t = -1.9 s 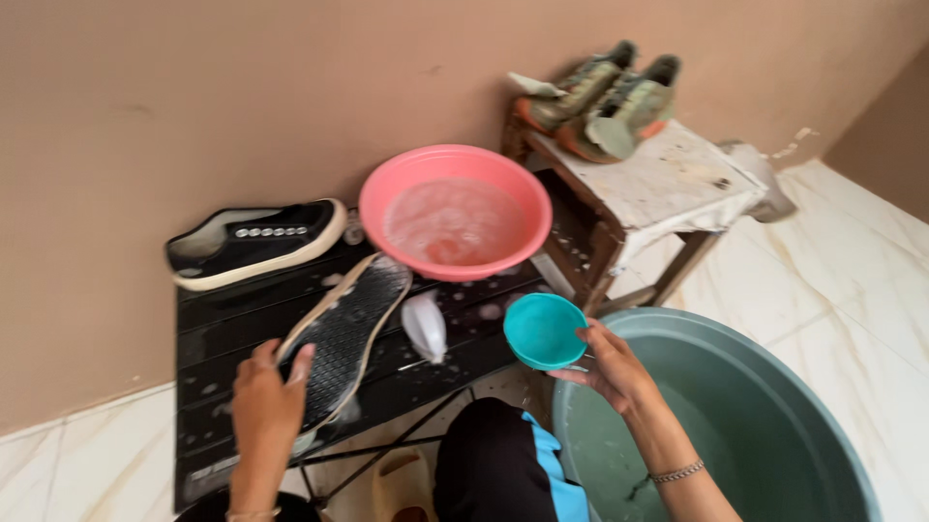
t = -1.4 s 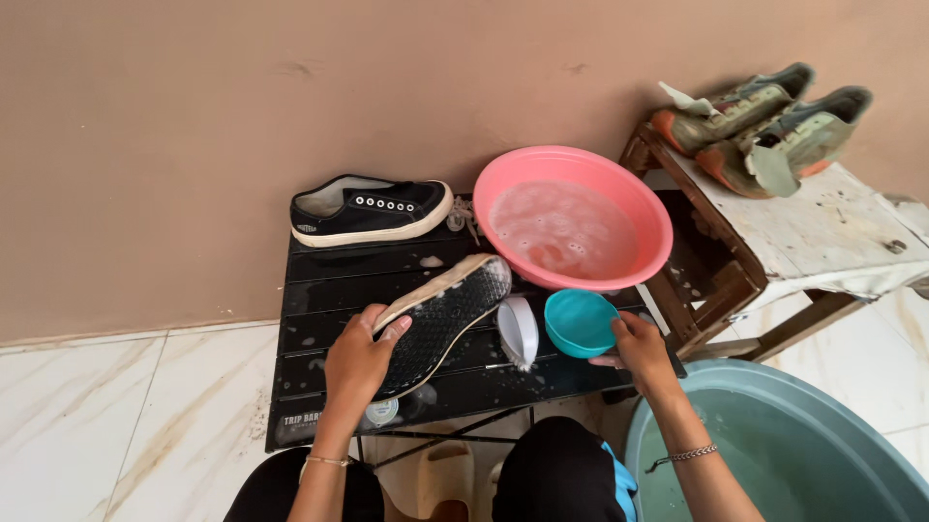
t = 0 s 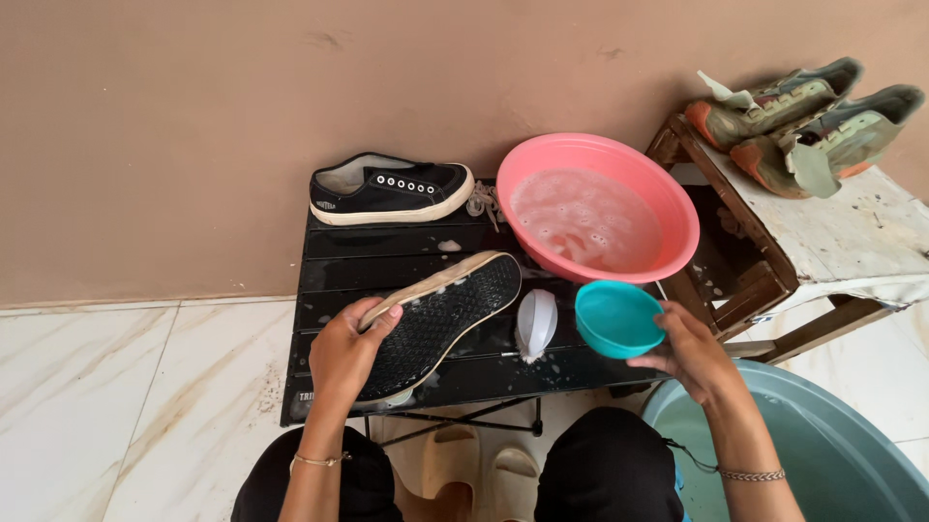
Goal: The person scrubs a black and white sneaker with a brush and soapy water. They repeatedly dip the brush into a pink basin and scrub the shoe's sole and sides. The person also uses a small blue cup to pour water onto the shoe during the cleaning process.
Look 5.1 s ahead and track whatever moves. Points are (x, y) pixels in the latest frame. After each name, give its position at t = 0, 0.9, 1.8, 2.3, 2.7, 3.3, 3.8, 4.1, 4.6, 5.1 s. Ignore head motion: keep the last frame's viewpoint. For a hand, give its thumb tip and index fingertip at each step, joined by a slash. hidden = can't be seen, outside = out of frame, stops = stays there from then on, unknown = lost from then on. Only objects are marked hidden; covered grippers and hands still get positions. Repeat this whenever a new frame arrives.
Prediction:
black and white sneaker: (430, 322) (445, 313) (442, 310) (444, 293) stops
white scrub brush: (536, 323) (522, 325) (528, 244) (425, 339) (434, 343) (415, 369) (443, 339) (423, 375) (467, 314) (471, 296)
left hand: (402, 306)/(386, 300) (417, 308)/(410, 299) (420, 367)/(408, 299) (416, 351)/(400, 296) (393, 314)/(401, 288) (390, 308)/(402, 288) (382, 314)/(393, 297) (374, 314)/(384, 299) (367, 319)/(379, 307) (370, 324)/(382, 312)
right hand: (660, 316)/(647, 306) (520, 309)/(535, 285) (507, 249)/(529, 235) (410, 352)/(431, 332) (419, 350)/(440, 331) (398, 383)/(420, 367) (425, 360)/(438, 340) (412, 387)/(422, 365) (453, 335)/(464, 318) (451, 319)/(466, 304)

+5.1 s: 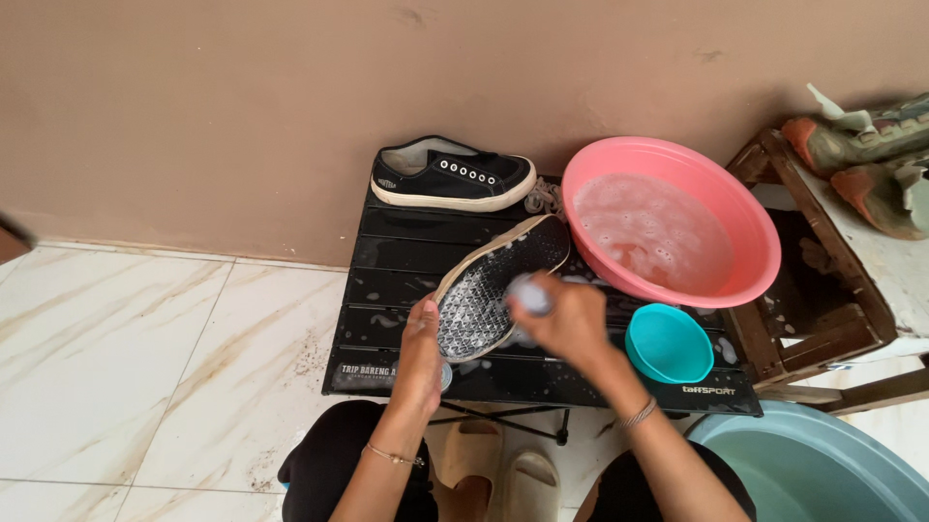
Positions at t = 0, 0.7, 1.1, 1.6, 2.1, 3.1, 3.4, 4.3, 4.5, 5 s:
black and white sneaker: (496, 286) (499, 296) (495, 294) (499, 292) (507, 277) (507, 271) (496, 294) (484, 291) (479, 300) (478, 310)
white scrub brush: (528, 296) (522, 285) (526, 274) (523, 282) (506, 299) (482, 301) (548, 237) (526, 263) (536, 269) (513, 304)
left hand: (421, 309)/(433, 298) (441, 314)/(453, 295) (439, 312)/(450, 291) (466, 310)/(452, 301) (467, 309)/(454, 286) (463, 316)/(455, 285) (462, 316)/(459, 283) (479, 351)/(462, 265) (471, 363)/(464, 270) (459, 368)/(466, 275)
right hand: (505, 316)/(521, 303) (500, 298)/(519, 287) (506, 283)/(524, 278) (504, 301)/(522, 287) (492, 306)/(509, 295) (466, 312)/(484, 297) (530, 253)/(545, 241) (517, 297)/(516, 282) (522, 293)/(528, 285) (508, 321)/(516, 312)

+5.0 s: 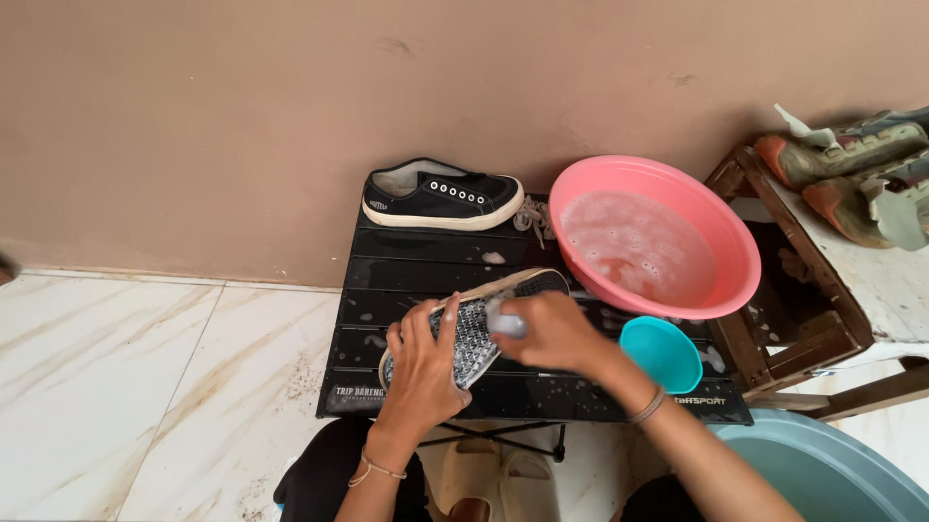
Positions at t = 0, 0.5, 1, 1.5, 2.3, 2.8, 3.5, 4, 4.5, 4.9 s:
white scrub brush: (505, 320) (516, 308) (521, 328) (535, 309) (544, 307) (520, 319) (550, 279) (500, 313) (505, 321) (530, 343)
left hand: (453, 386)/(458, 293) (456, 388)/(462, 293) (457, 391)/(459, 293) (467, 392)/(459, 293) (465, 392)/(458, 294) (461, 393)/(457, 297) (460, 396)/(461, 305) (456, 396)/(460, 305) (458, 399)/(462, 304) (473, 379)/(470, 285)
right hand: (501, 338)/(508, 329) (501, 330)/(515, 320) (512, 344)/(520, 334) (519, 328)/(534, 320) (527, 326)/(544, 318) (511, 329)/(519, 317) (532, 295)/(543, 288) (490, 318)/(515, 321) (497, 331)/(502, 329) (517, 345)/(525, 337)

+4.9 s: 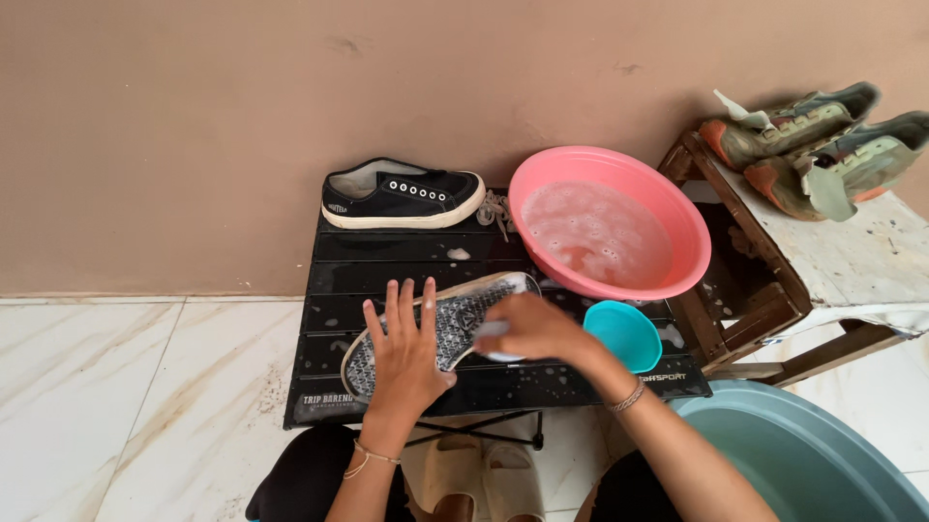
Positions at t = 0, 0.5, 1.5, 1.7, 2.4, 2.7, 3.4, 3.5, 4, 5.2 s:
black and white sneaker: (440, 328) (431, 330) (442, 329) (439, 329) (454, 320) (450, 322) (453, 316) (465, 317) (469, 306) (468, 315)
white scrub brush: (493, 335) (526, 292) (567, 289) (517, 298) (599, 261) (541, 262) (520, 282) (487, 321) (463, 357) (464, 332)
left hand: (440, 375)/(430, 283) (433, 379)/(419, 299) (440, 376)/(438, 294) (438, 375)/(433, 295) (455, 368)/(444, 283) (429, 385)/(408, 287) (444, 380)/(416, 288) (449, 375)/(420, 287) (452, 371)/(418, 288) (441, 395)/(419, 302)
right hand: (480, 338)/(489, 330) (516, 306)/(527, 295) (551, 311)/(568, 288) (509, 311)/(521, 287) (588, 265)/(600, 253) (527, 283)/(540, 254) (502, 309)/(518, 286) (472, 337)/(488, 317) (450, 378)/(463, 364) (449, 355)/(461, 338)

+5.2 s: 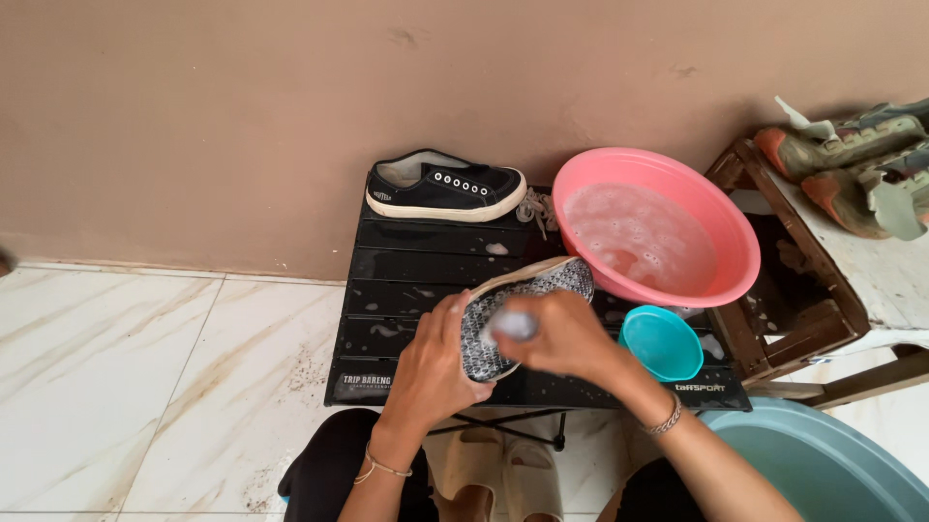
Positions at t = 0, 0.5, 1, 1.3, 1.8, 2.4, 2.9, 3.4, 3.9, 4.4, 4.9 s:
white scrub brush: (511, 325) (511, 300) (482, 332) (505, 306) (474, 337) (540, 255) (545, 266) (559, 268) (518, 341) (540, 309) (504, 342)
left hand: (482, 385)/(467, 292) (497, 382)/(468, 284) (504, 374)/(462, 291) (507, 381)/(464, 290) (504, 376)/(462, 293) (503, 381)/(458, 284) (494, 378)/(458, 283) (476, 378)/(451, 287) (487, 383)/(453, 285) (480, 382)/(436, 287) (481, 376)/(434, 289)
right hand: (495, 345)/(508, 330) (494, 312)/(509, 304) (465, 341)/(491, 339) (484, 318)/(503, 318) (457, 339)/(487, 338) (521, 260)/(538, 257) (528, 267)/(546, 273) (539, 276)/(568, 283) (508, 362)/(518, 351) (521, 327)/(532, 317) (498, 358)/(507, 348)

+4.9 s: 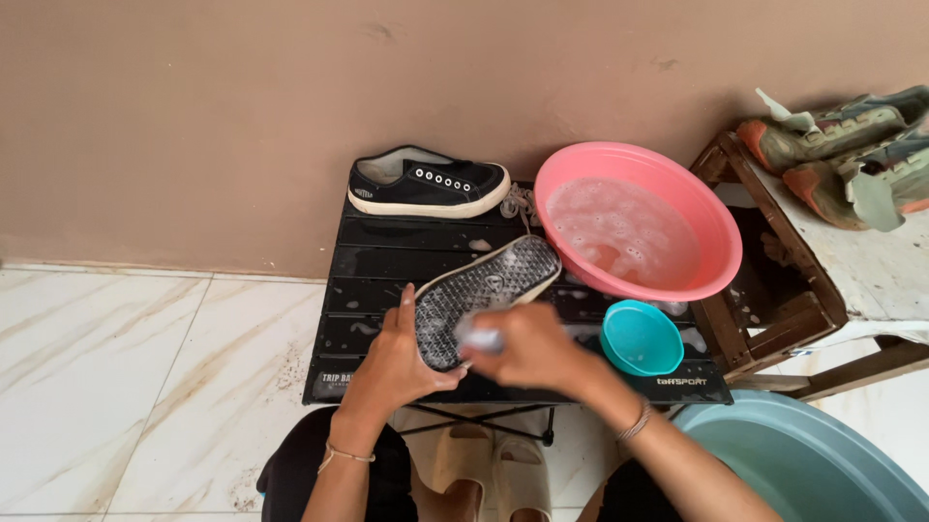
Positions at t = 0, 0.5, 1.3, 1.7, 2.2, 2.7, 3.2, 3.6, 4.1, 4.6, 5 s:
black and white sneaker: (478, 297) (467, 292) (461, 288) (463, 287) (479, 300) (478, 304) (470, 313) (465, 321) (458, 326) (451, 333) (445, 328)
white scrub brush: (479, 336) (489, 319) (476, 330) (485, 320) (468, 347) (497, 314) (539, 277) (536, 273) (526, 271) (516, 285) (518, 291)
left hand: (457, 371)/(409, 285) (458, 347)/(390, 301) (451, 335)/(391, 311) (463, 354)/(393, 291) (449, 385)/(419, 287) (447, 390)/(416, 295) (465, 321)/(424, 295) (462, 304)/(427, 317) (451, 308)/(421, 322) (443, 308)/(418, 323) (432, 301)/(406, 313)
right hand: (472, 353)/(482, 343) (479, 327)/(489, 332) (464, 337)/(479, 344) (474, 331)/(490, 333) (455, 362)/(466, 352) (486, 329)/(498, 318) (520, 290)/(532, 277) (516, 284)/(529, 274) (502, 287)/(519, 275) (492, 292)/(506, 287) (503, 295)/(516, 293)

